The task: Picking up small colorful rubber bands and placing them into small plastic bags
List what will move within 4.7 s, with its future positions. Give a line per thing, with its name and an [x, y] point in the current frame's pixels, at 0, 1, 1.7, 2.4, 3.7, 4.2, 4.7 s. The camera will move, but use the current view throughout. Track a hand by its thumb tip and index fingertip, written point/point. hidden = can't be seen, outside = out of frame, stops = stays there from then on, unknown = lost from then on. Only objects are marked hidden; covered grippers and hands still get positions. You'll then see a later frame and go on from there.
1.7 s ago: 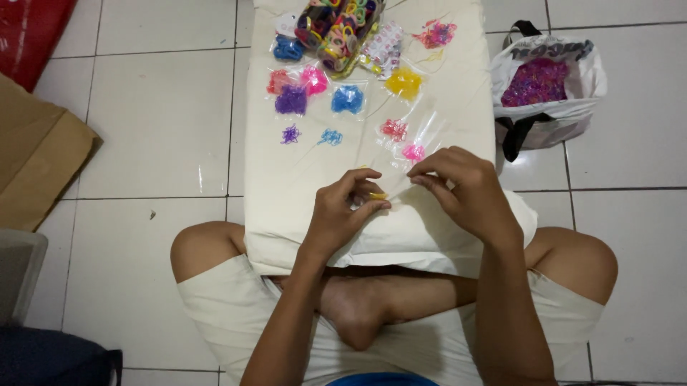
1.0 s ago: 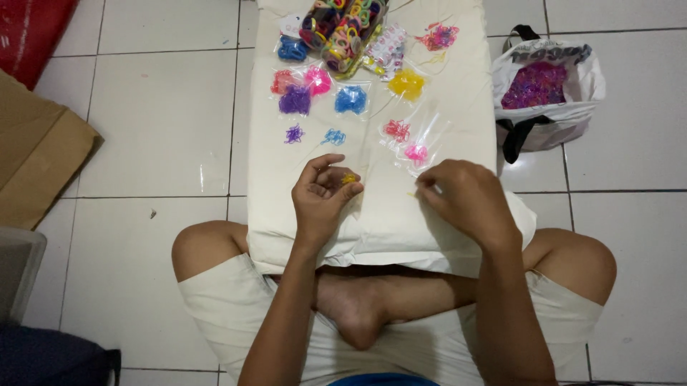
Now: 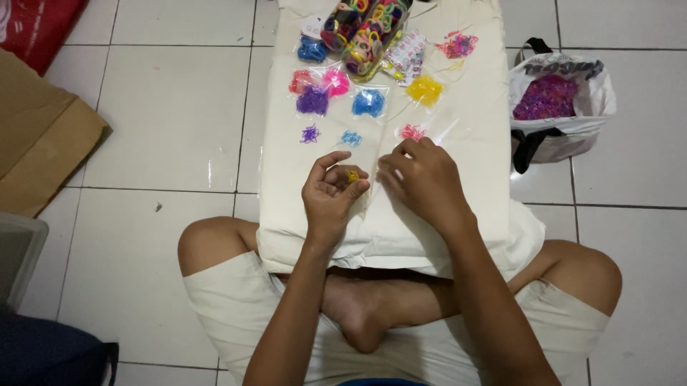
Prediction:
small clear bag with a few yellow bands: [354, 172] [388, 192] [390, 191] [400, 190] hidden [449, 188] [449, 188]
small clear plastic bag: hidden hidden hidden hidden [218, 163] [190, 177] [207, 166]
single yellow rubber band: [381, 175] [418, 178] hidden hidden hidden hidden hidden
left hand: [370, 183]/[346, 154] [403, 209]/[393, 167] [402, 211]/[391, 166] [410, 224]/[397, 171] [252, 190]/[230, 174] [184, 195]/[179, 187] [203, 183]/[207, 183]
right hand: [386, 171]/[386, 166] [423, 179]/[421, 180] [421, 183]/[413, 181] [422, 187]/[421, 183] [420, 163]/[422, 143] [454, 150]/[457, 145] [450, 154]/[454, 147]

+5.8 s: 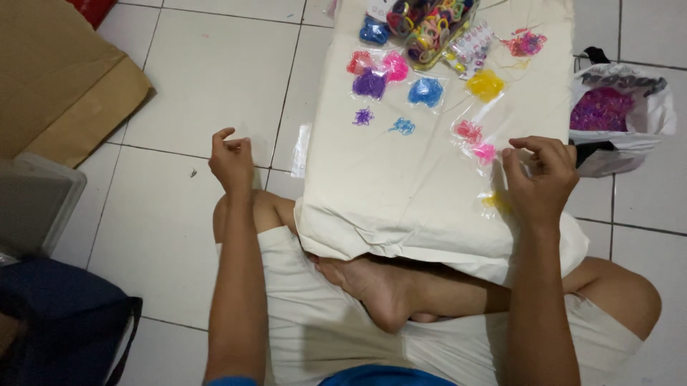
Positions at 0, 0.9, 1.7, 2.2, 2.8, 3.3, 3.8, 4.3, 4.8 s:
small clear plastic bag: [243, 134] [426, 178] [432, 185] [385, 149] [377, 141] [384, 145] [390, 147] [397, 152] [360, 126]
bunch of light blue rubber bands: [403, 127] [403, 127] [403, 127] [403, 127] [404, 129] [426, 117] [415, 132] [405, 145] [363, 131]
left hand: [245, 143]/[234, 131] [445, 206]/[418, 142] [431, 205]/[426, 166] [393, 157]/[379, 137] [383, 151]/[366, 125] [387, 158]/[373, 130] [391, 159]/[382, 134] [394, 167]/[389, 139] [363, 141]/[346, 124]
right hand: [507, 153]/[514, 145] [446, 181]/[446, 179] [443, 187]/[462, 170] [416, 145]/[408, 117] [409, 132]/[412, 128] [425, 115]/[428, 115] [419, 131]/[422, 133] [414, 148]/[409, 143] [408, 136]/[410, 123]

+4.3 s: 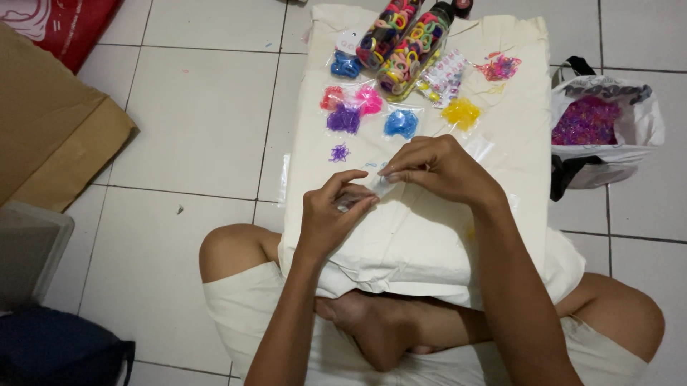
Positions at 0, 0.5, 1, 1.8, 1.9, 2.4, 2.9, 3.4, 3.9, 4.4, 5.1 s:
small clear plastic bag: [375, 187] [336, 162] [339, 163] [351, 177] [356, 179] [363, 180] [364, 178] [392, 191] [352, 208] stops
bunch of light blue rubber bands: [382, 179] [339, 167] [347, 170] [358, 178] [362, 180] [366, 184] [366, 181] [396, 198] [353, 218] stops
left hand: [373, 201]/[366, 175] [340, 179]/[321, 162] [344, 182]/[324, 159] [355, 190]/[339, 161] [361, 193]/[346, 163] [363, 195]/[353, 163] [366, 201]/[355, 164] [362, 213]/[352, 159] [312, 175]/[296, 158] [271, 188]/[254, 178] [275, 228]/[269, 218]
right hand: [392, 182]/[386, 177] [386, 167]/[387, 155] [370, 156]/[375, 156] [377, 145]/[379, 144] [380, 145]/[381, 146] [373, 168]/[370, 168] [375, 186]/[373, 171] [415, 198]/[421, 201] [400, 185]/[406, 148] [370, 210]/[372, 198] [376, 204]/[376, 201]

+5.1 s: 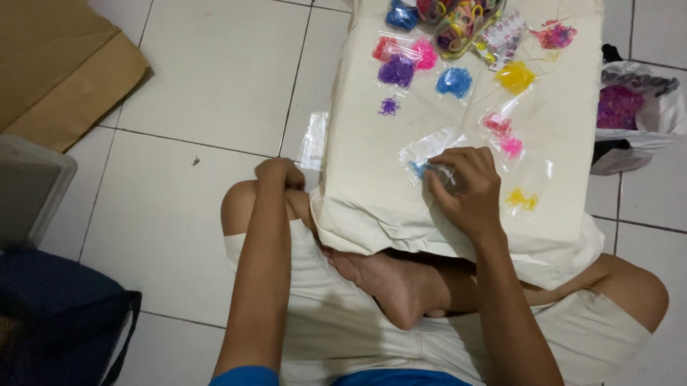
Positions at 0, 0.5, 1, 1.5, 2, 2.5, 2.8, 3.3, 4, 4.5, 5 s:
small clear plastic bag: hidden [318, 131] [319, 134] [311, 133] [425, 169] [441, 181] [436, 178] [380, 129] [372, 128] [375, 134] [409, 147]
bunch of purple rubber bands: [389, 106] [389, 106] [389, 106] [389, 106] [389, 106] [389, 106] [389, 106] [389, 106] [394, 108] [391, 109] [425, 108]
left hand: [299, 192]/[290, 182] [325, 136]/[307, 137] [318, 140]/[312, 142] [293, 121]/[296, 120] [399, 173]/[397, 174] [416, 172]/[415, 177] [429, 187]/[420, 162] [377, 141]/[364, 129] [373, 143]/[360, 129] [376, 145]/[363, 131] [413, 159]/[398, 141]
right hand: [429, 169]/[431, 165] [432, 173]/[432, 168] [431, 175]/[431, 169] [434, 173]/[435, 167] [485, 182]/[450, 165] [467, 187]/[468, 180] [447, 182]/[447, 179] [426, 166]/[426, 156] [404, 114]/[397, 103] [406, 118]/[393, 109] [425, 117]/[427, 112]

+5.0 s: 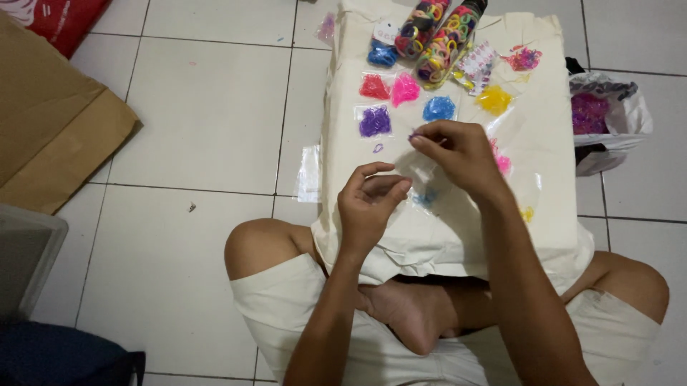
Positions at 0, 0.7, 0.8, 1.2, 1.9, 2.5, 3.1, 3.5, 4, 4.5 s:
small clear plastic bag: [403, 175] [419, 179] [418, 179] [420, 178] [416, 182] [407, 189] [406, 190] [409, 191] [390, 173] [362, 169]
bunch of purple rubber bands: [413, 137] [438, 166] [437, 163] [441, 163] [434, 172] [422, 182] [414, 187] [414, 187] [392, 174] [363, 172]
left hand: [408, 185]/[391, 169] [419, 196]/[406, 175] [417, 194]/[405, 174] [416, 193]/[404, 173] [417, 194]/[404, 175] [420, 198]/[407, 174] [421, 200]/[411, 173] [420, 201]/[412, 177] [397, 183]/[384, 164] [361, 169]/[344, 153]
right hand: [413, 144]/[414, 139] [440, 172]/[438, 169] [442, 170]/[439, 166] [444, 167]/[439, 163] [437, 177]/[435, 174] [437, 186]/[430, 177] [438, 185]/[426, 180] [439, 186]/[431, 181] [432, 153]/[426, 141] [401, 153]/[403, 147]

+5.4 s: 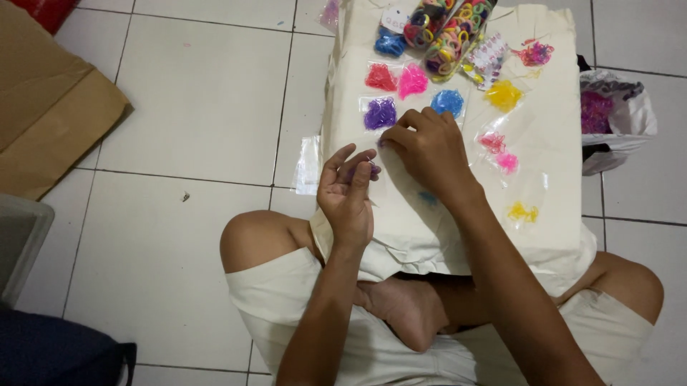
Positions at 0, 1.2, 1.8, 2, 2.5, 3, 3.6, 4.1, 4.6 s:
small clear plastic bag: [367, 167] [401, 185] [409, 190] [412, 189] [447, 173] [451, 183] [456, 176] [483, 182] [383, 187]
bunch of purple rubber bands: [370, 170] [392, 191] [398, 195] [404, 194] [440, 185] [437, 192] [445, 174] [479, 182] [381, 194]
single purple rubber band: [381, 143] [424, 167] [427, 176] [421, 183] hidden hidden hidden hidden hidden
left hand: [367, 166]/[350, 147] [422, 191]/[401, 158] [427, 195]/[415, 162] [429, 198]/[415, 161] [436, 207]/[404, 147] [432, 201]/[427, 177] [417, 187]/[407, 158] [403, 176]/[404, 157] [404, 178]/[391, 159]
right hand: [391, 136]/[387, 138] [426, 167]/[424, 165] [437, 180]/[430, 177] [440, 172]/[428, 178] [472, 169]/[471, 156] [477, 182]/[478, 172] [487, 197]/[490, 184] [501, 185]/[506, 178] [509, 142]/[509, 126]

